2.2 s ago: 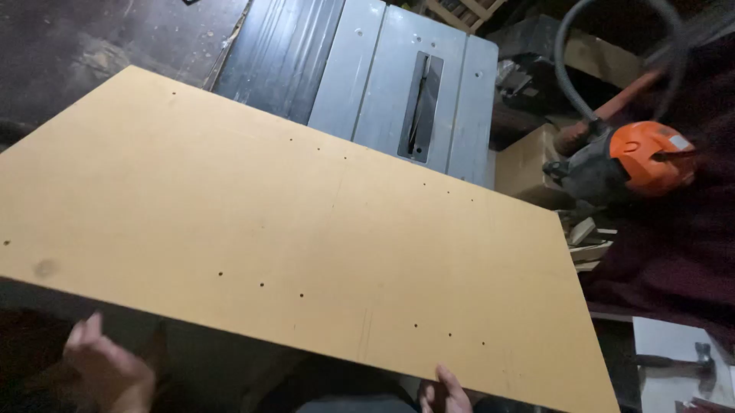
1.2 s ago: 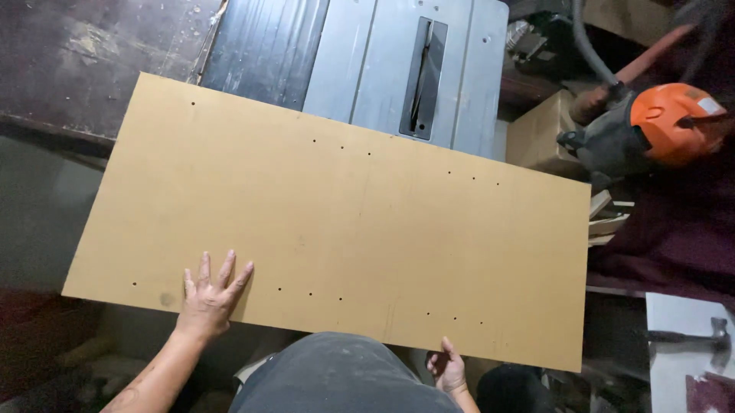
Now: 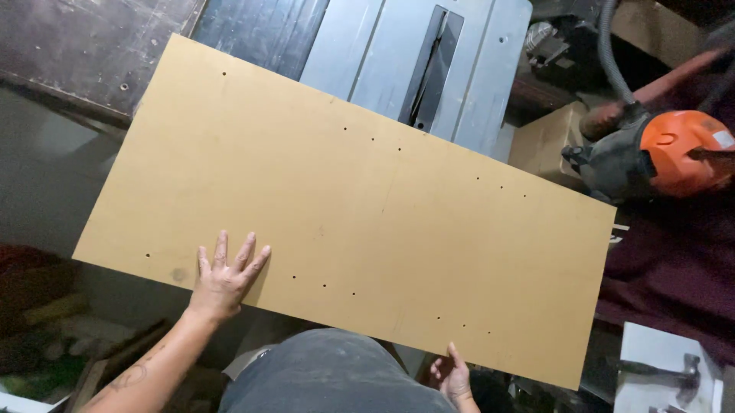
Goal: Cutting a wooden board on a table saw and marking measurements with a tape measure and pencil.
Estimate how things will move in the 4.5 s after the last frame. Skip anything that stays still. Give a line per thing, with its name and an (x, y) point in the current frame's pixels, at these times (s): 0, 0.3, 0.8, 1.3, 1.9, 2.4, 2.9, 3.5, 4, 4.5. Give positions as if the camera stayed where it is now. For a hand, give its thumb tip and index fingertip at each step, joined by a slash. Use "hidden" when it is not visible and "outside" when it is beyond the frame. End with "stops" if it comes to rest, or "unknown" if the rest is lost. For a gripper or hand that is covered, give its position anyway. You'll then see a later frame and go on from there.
tan wooden board with drilled holes: (358, 213) (358, 210) (363, 213) (358, 211) (358, 204) (358, 202) (359, 199) (359, 195) (359, 191) (359, 189)
left hand: (233, 285)/(268, 250) (233, 280)/(268, 249) (237, 281)/(270, 246) (240, 268)/(268, 243) (237, 269)/(269, 240) (240, 275)/(271, 240) (239, 277)/(272, 238) (241, 274)/(273, 232) (247, 256)/(274, 228) (245, 258)/(276, 226)
right hand: (452, 341)/(440, 363) (411, 347)/(421, 349) (393, 346)/(398, 277) (399, 347)/(398, 280) (400, 343)/(398, 278) (402, 341)/(399, 275) (405, 336)/(401, 271) (406, 332)/(402, 267) stops

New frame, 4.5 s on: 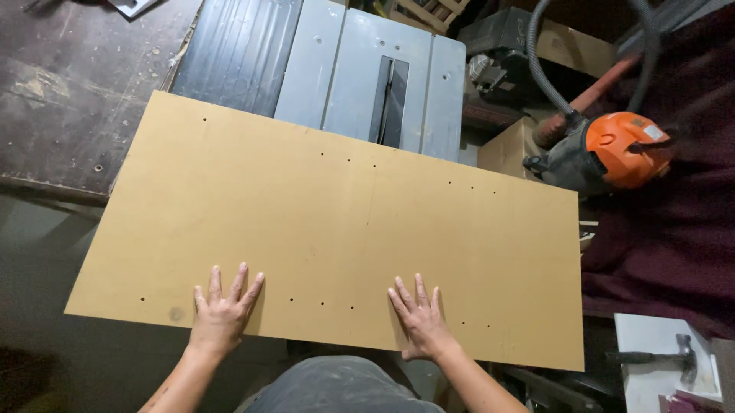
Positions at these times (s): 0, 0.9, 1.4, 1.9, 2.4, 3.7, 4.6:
tan wooden board with drilled holes: (338, 228) (338, 221) (339, 215) (340, 209) (342, 202) (348, 190) (351, 178)
left hand: (234, 315)/(261, 278) (233, 312)/(262, 271) (235, 305)/(262, 263) (238, 312)/(264, 256) (231, 306)/(266, 250) (240, 292)/(273, 236) (244, 275)/(276, 222)
right hand: (405, 358)/(391, 291) (406, 349)/(392, 284) (405, 344)/(392, 279) (405, 339)/(391, 272) (410, 329)/(393, 266) (414, 314)/(397, 252) (416, 299)/(399, 239)

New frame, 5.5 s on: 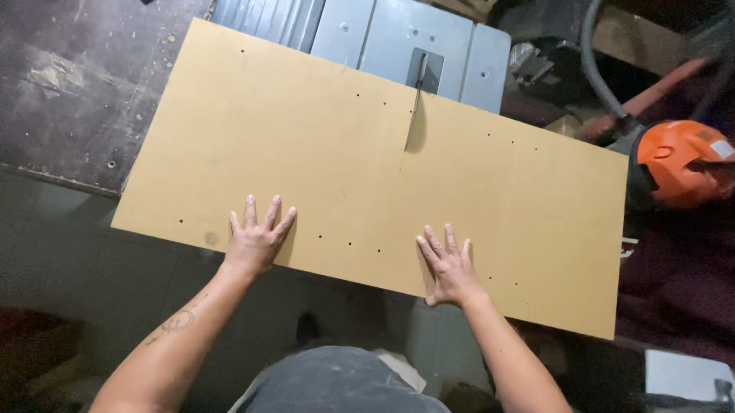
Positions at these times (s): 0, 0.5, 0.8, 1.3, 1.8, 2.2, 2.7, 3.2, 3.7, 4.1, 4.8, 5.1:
tan wooden board with drilled holes: (373, 171) (376, 167) (375, 165) (375, 158) (378, 151) (381, 144) (383, 138) (384, 131) (387, 125) (387, 121) (389, 109) (390, 103)
left hand: (269, 249)/(294, 211) (273, 235)/(296, 207) (261, 256)/(295, 205) (261, 241)/(296, 200) (283, 217)/(302, 190) (282, 249)/(304, 188) (284, 241)/(306, 182) (288, 235)/(308, 175) (291, 228)/(311, 168) (292, 223)/(312, 163) (294, 211)/(315, 152) (296, 204)/(316, 146)
right hand: (433, 305)/(420, 240) (433, 299)/(421, 234) (434, 296)/(422, 233) (433, 290)/(422, 228) (435, 282)/(424, 220) (437, 276)/(426, 213) (437, 272)/(426, 206) (438, 264)/(429, 198) (439, 257)/(431, 192) (440, 253)/(431, 188) (441, 240)/(433, 176) (441, 235)/(435, 171)

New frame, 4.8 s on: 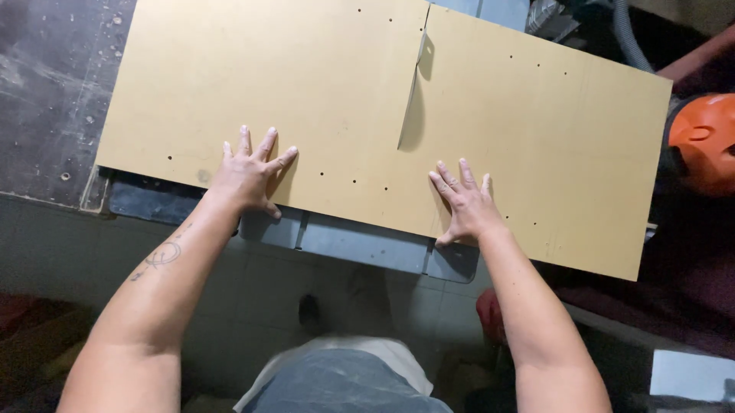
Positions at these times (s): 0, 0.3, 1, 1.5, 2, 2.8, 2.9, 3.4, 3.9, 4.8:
tan wooden board with drilled holes: (379, 99) (381, 93) (382, 83) (384, 74) (386, 66) (387, 53) (388, 51) (389, 44) (276, 41) (273, 28)
tan wooden board offcut: hidden hidden hidden hidden hidden hidden hidden hidden (539, 70) (549, 57)
left hand: (274, 220)/(294, 152) (276, 212)/(296, 145) (279, 197)/(298, 129) (281, 185)/(301, 117) (285, 173)/(304, 105) (290, 153)/(308, 86) (293, 152)/(311, 79) (295, 144)/(313, 69) (298, 132)/(313, 58) (260, 109)/(255, 54)
right hand: (439, 248)/(431, 175) (438, 242)/(433, 169) (441, 228)/(435, 155) (444, 216)/(438, 144) (447, 205)/(441, 132) (451, 187)/(444, 115) (451, 187)/(446, 110) (454, 179)/(447, 102) (455, 175)/(448, 99) (456, 166)/(450, 95)

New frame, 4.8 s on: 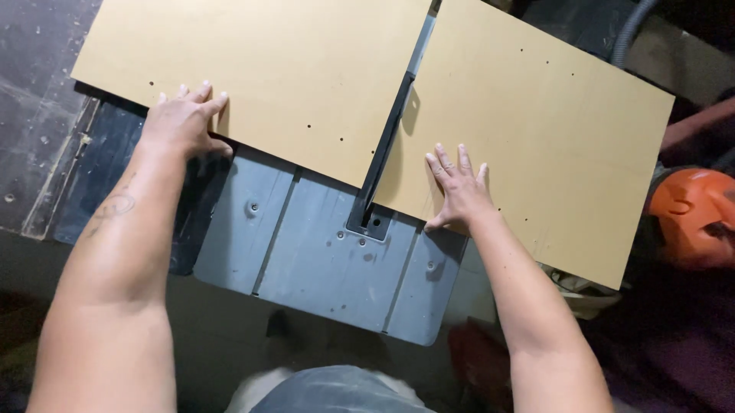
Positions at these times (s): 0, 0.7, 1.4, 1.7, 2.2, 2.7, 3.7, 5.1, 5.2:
tan wooden board with drilled holes: (258, 60) (274, 56) stops
tan wooden board offcut: (528, 138) (523, 138) (510, 140) (509, 151) (558, 213) (363, 181) outside outside outside
left hand: (228, 151)/(229, 95) (458, 262)/(456, 233) (461, 219)/(462, 196) (517, 291)/(500, 278) (520, 318)/(514, 305) outside/(292, 407) outside (18, 54)/(7, 38) (35, 47)/(19, 34)
right hand: (427, 230)/(428, 157) (446, 222)/(429, 158) (628, 199)/(627, 219) (643, 217)/(619, 235) unknown

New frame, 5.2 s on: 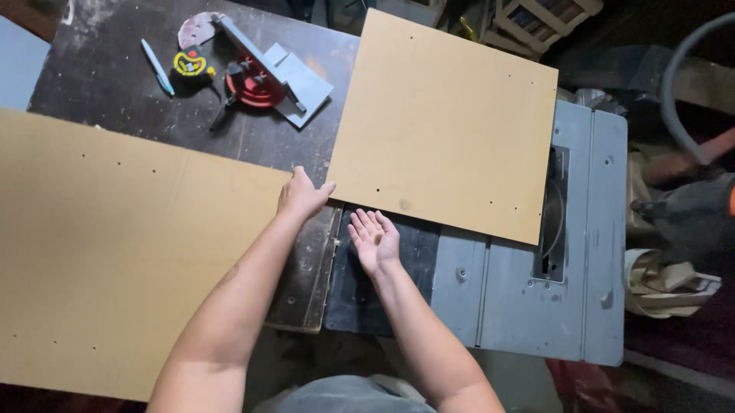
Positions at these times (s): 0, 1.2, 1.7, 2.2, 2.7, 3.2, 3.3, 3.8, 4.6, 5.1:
tan wooden board with drilled holes: (448, 126) (428, 136) (398, 177) (336, 263) (412, 406) outside outside (468, 369) outside (488, 409)
left hand: (332, 186)/(301, 175) (363, 35)/(359, 33) unknown
right hand: (375, 212)/(366, 211) (395, 229)/(385, 225) unknown

